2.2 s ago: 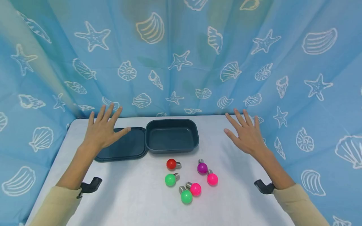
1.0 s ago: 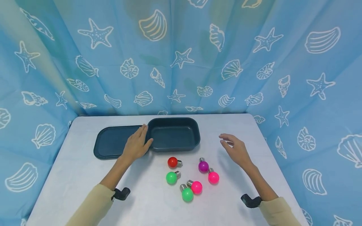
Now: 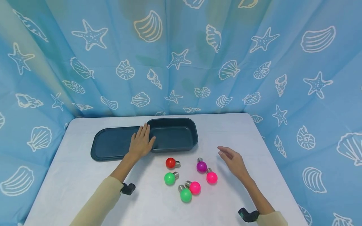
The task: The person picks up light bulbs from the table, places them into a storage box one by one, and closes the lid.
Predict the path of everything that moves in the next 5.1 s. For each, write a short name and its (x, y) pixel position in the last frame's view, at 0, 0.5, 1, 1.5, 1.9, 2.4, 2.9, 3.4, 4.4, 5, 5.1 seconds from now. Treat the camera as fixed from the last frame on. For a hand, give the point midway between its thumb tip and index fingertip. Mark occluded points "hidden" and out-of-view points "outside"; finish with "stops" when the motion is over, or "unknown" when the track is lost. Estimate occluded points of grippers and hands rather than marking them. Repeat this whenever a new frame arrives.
pink light bulb: (212, 177) (212, 177) (212, 177) (212, 177) (212, 177) (213, 176) (216, 171) (217, 159) (200, 142) (188, 137) (186, 136)
right hand: (220, 149) (221, 156) (217, 168) (214, 172) (212, 174) (213, 174) (217, 169) (218, 158) (201, 142) (191, 136) (189, 135)

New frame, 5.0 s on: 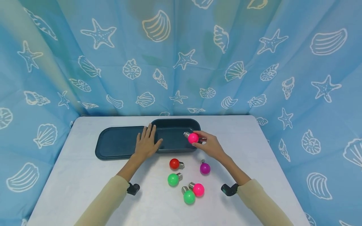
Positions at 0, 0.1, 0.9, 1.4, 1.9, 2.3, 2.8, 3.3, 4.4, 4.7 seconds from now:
pink light bulb: (193, 137) (191, 137) (179, 132) (173, 131) (171, 131) (168, 132) stops
right hand: (195, 137) (194, 136) (182, 131) (177, 130) (176, 129) (172, 131) (172, 131) (173, 131) (195, 131) (205, 143)

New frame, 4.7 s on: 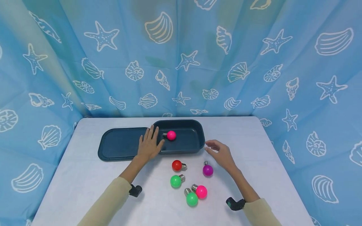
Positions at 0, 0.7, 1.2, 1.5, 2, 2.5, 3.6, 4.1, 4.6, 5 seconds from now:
purple light bulb: (208, 169) (208, 169) (208, 169) (207, 169) (209, 166) (212, 153) (188, 136) (183, 132) stops
right hand: (207, 144) (211, 163) (209, 167) (209, 167) (211, 164) (214, 152) (191, 136) (186, 132) stops

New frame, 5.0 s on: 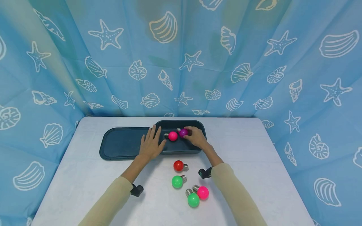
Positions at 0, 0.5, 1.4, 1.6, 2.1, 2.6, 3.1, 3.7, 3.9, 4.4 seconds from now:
pink light bulb: (203, 192) (203, 192) (203, 192) (203, 192) (203, 192) (203, 192) (203, 192) (203, 192) (203, 190) (207, 181)
right hand: (187, 131) (186, 132) (187, 130) (187, 131) (192, 146) (203, 166) (202, 181) (203, 186) (204, 185) (208, 177)

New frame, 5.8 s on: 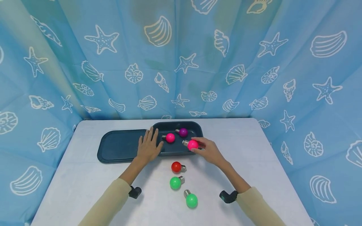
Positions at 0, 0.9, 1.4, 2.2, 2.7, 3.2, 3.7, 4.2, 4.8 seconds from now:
pink light bulb: (192, 145) (186, 138) (185, 138) (183, 138) (183, 138) (183, 138) (183, 139) (181, 142) (181, 142)
right hand: (194, 143) (187, 136) (187, 136) (186, 135) (186, 135) (186, 136) (186, 136) (185, 138) (184, 159)

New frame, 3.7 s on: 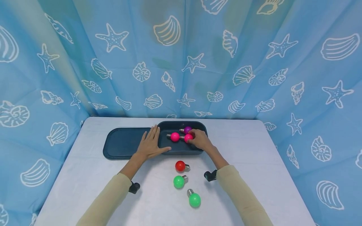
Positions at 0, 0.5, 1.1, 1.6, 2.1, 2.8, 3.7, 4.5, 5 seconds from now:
red light bulb: (181, 166) (181, 166) (181, 166) (181, 166) (181, 165) (181, 165) (191, 139) (189, 133) (189, 133)
right hand: (191, 136) (190, 138) (189, 158) (186, 162) (184, 163) (185, 162) (194, 138) (192, 131) (192, 132)

